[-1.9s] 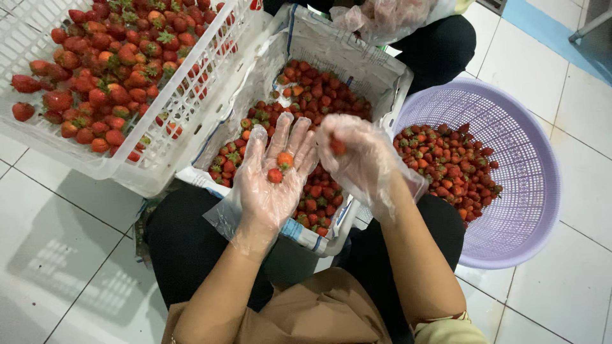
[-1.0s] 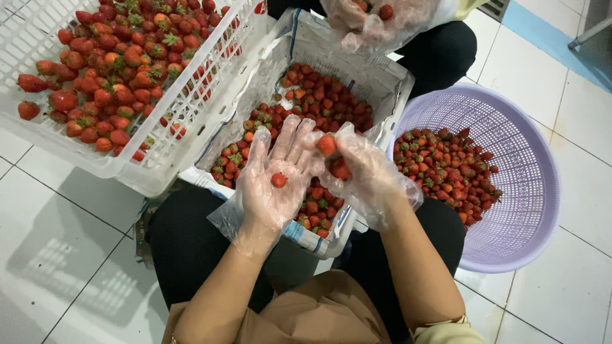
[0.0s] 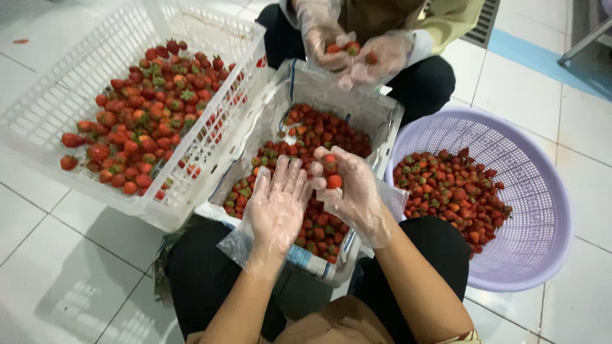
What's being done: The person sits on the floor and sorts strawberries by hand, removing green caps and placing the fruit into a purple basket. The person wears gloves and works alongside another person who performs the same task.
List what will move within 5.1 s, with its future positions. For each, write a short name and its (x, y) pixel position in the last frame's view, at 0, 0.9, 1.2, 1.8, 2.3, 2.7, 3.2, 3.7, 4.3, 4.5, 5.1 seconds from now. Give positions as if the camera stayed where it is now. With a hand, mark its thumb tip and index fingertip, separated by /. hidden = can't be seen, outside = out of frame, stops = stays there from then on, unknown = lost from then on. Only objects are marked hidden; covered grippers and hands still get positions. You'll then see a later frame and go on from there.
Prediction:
orange-red strawberry: (334, 181) (348, 160) hidden hidden hidden hidden hidden hidden hidden hidden hidden
small red strawberry: (330, 162) (347, 146) hidden hidden hidden hidden hidden hidden hidden hidden hidden
handful of strawberries: hidden hidden hidden hidden hidden hidden hidden (307, 190) (289, 199) stops
left hand: (261, 175)/(286, 157) (257, 173)/(281, 156) (209, 172)/(225, 148) (210, 175)/(225, 152) (216, 179)/(231, 158) (220, 179)/(234, 158) (223, 179)/(235, 159) (269, 179)/(281, 165) (270, 174)/(286, 162) (268, 172)/(278, 160) (272, 175)/(287, 157)
right hand: (336, 149)/(322, 154) (360, 136)/(344, 137) (473, 126)/(470, 123) (293, 208)/(285, 172) (311, 198)/(299, 164) (316, 200)/(297, 168) (321, 184)/(319, 173) (303, 164)/(307, 157) (305, 174)/(292, 178) (308, 165)/(305, 162) (310, 179)/(316, 168)

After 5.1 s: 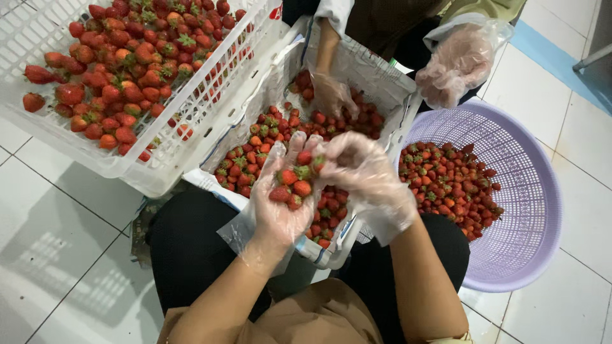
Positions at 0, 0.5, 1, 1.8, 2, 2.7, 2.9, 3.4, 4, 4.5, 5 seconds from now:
strawberry with green cap: (318, 163) (353, 159) (366, 149) hidden hidden hidden hidden hidden hidden hidden hidden
handful of strawberries: (293, 183) (291, 182) (287, 184) (281, 188) (289, 190) (290, 190) (297, 195) (289, 192) (294, 196) (289, 197) (288, 198)
left hand: (275, 158)/(295, 139) (272, 156)/(293, 139) (266, 155)/(289, 139) (258, 156)/(280, 144) (271, 163)/(281, 147) (272, 159)/(306, 140) (283, 161)/(303, 148) (273, 162)/(302, 143) (283, 161)/(300, 152) (279, 160)/(312, 143) (278, 159)/(312, 142)
right hand: (322, 170)/(330, 158) (367, 150)/(350, 135) (380, 141)/(362, 135) (289, 160)/(268, 147) (309, 184)/(289, 166) (341, 167)/(334, 150) (316, 195)/(300, 177) (314, 178)/(317, 174) (297, 179)/(298, 166) (338, 162)/(325, 152) (342, 151)/(324, 147)

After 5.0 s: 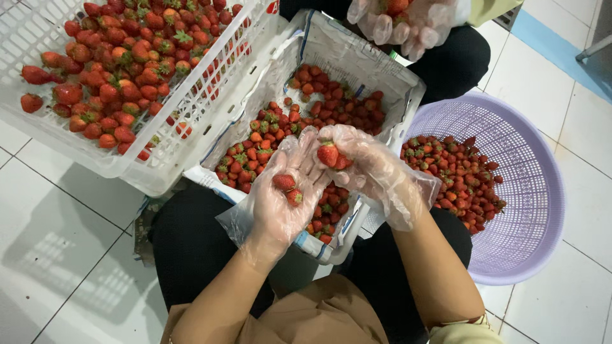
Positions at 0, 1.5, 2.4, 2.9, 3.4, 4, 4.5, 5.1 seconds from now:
handful of strawberries: (288, 188) (294, 181) (301, 199) (300, 199) (297, 196) (311, 184) hidden hidden
dark red strawberry: (283, 182) (290, 174) (349, 164) (345, 163) hidden hidden hidden hidden
left hand: (277, 149)/(312, 132) (282, 149)/(303, 134) (285, 152)/(317, 136) (284, 152)/(312, 136) (271, 149)/(309, 131) (269, 150)/(286, 132) (100, 17)/outside (196, 117)/(220, 91)
right hand: (343, 140)/(324, 136) (307, 179)/(301, 161) (363, 148)/(340, 163) (356, 149)/(342, 150) (455, 141)/(467, 126) (307, 198)/(301, 179) (352, 123)/(359, 105) (280, 148)/(295, 112)

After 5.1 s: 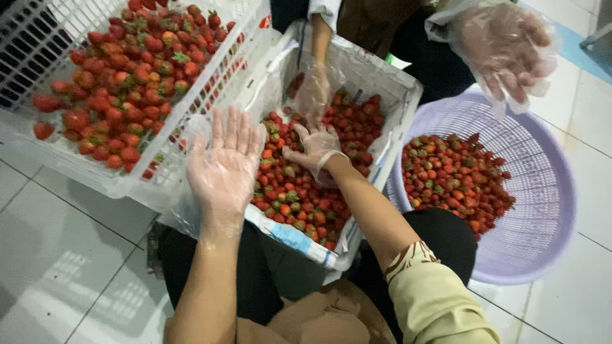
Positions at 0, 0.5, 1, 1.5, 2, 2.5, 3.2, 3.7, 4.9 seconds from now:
handful of strawberries: hidden hidden hidden hidden hidden hidden hidden (302, 174) (297, 189)
left hand: (196, 133)/(219, 106) (189, 132)/(210, 105) (190, 134)/(208, 108) (189, 134)/(206, 108) (183, 138)/(197, 115) (184, 141)/(197, 119) (189, 141)/(203, 122) (215, 144)/(230, 128) (278, 161)/(295, 147)
right hand: (282, 156)/(296, 120) (279, 161)/(294, 123) (246, 198)/(239, 164) (244, 191)/(243, 162) (251, 196)/(243, 168) (269, 206)/(243, 189) (277, 208)/(249, 197) (294, 185)/(294, 170) (306, 183)/(295, 174)

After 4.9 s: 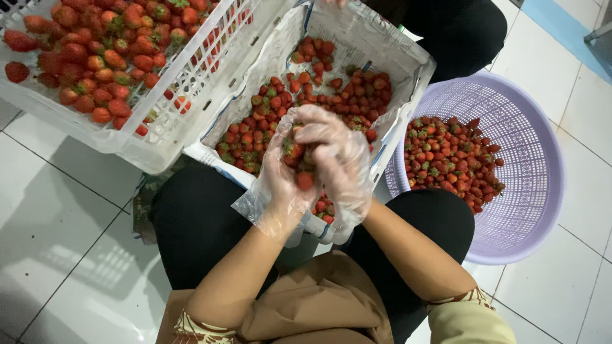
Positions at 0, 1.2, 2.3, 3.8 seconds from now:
handful of strawberries: (300, 159) (289, 148) (294, 153) (299, 158)
small bunch of strawberries: hidden (338, 140) (351, 133) (375, 135)
left hand: (281, 129)/(300, 115) (264, 121)/(278, 109) (275, 123)/(289, 112) (285, 124)/(306, 112)
right hand: (314, 152)/(301, 142) (349, 123)/(328, 128) (359, 126)/(342, 120) (390, 94)/(355, 111)

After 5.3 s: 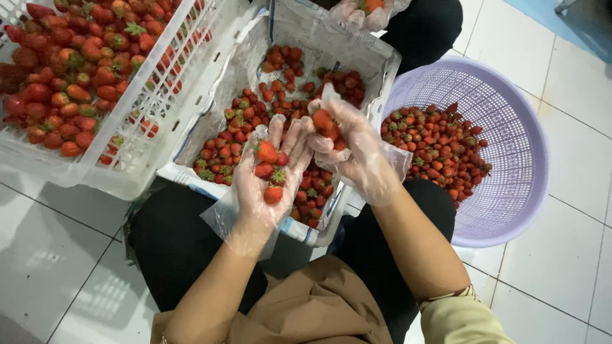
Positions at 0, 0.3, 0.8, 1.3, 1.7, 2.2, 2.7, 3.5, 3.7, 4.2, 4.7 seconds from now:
handful of strawberries: (271, 169) (267, 168) (285, 173) (275, 179) (275, 184) (270, 180) (271, 183) (268, 184) (267, 184) (276, 182) (285, 195)
small bunch of strawberries: (327, 127) (382, 109) hidden hidden hidden hidden hidden hidden hidden hidden hidden
small bunch of strawberries: hidden hidden (284, 155) (303, 144) (317, 135) (328, 144) (315, 154) (327, 148) (327, 145) (329, 162) (317, 145)
left hand: (256, 140)/(279, 118) (255, 139)/(274, 116) (269, 145)/(286, 132) (260, 139)/(293, 121) (262, 142)/(297, 127) (250, 138)/(289, 117) (253, 144)/(289, 123) (248, 140)/(287, 121) (248, 141)/(288, 121) (262, 145)/(290, 123) (270, 145)/(300, 135)
right hand: (332, 98)/(317, 111) (378, 87)/(377, 96) (295, 149)/(294, 135) (307, 140)/(306, 137) (309, 123)/(321, 133) (327, 122)/(332, 141) (294, 160)/(307, 155) (327, 126)/(307, 120) (326, 116)/(307, 121) (302, 140)/(306, 141) (296, 153)/(301, 144)

